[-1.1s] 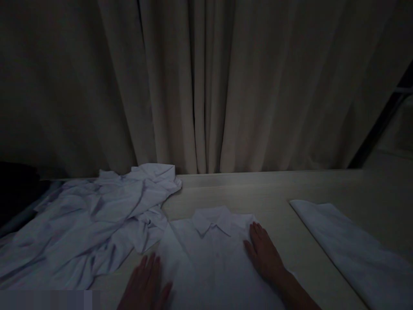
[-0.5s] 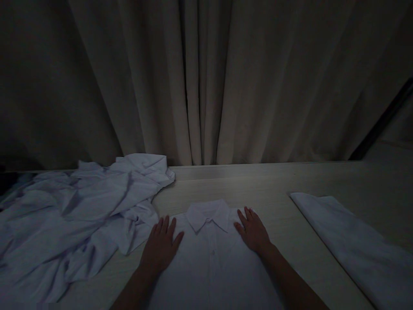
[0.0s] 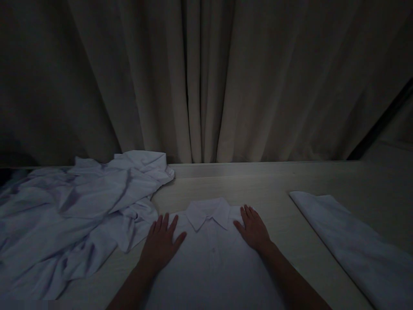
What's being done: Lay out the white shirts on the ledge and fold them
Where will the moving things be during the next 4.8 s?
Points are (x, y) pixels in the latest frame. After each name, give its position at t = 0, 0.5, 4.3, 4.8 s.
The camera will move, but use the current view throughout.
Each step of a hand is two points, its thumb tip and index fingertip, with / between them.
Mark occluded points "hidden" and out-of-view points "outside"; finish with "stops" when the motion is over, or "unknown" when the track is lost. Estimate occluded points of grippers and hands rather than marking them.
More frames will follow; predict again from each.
white collared long-sleeve shirt: (212, 276) (212, 276) hidden outside

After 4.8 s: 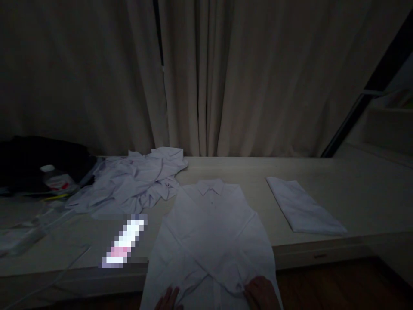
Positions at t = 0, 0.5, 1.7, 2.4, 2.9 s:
right hand: (247, 291)/(246, 291) (248, 286)/(247, 289) (258, 301)/(250, 291) (257, 297)/(252, 298) (253, 306)/(247, 295)

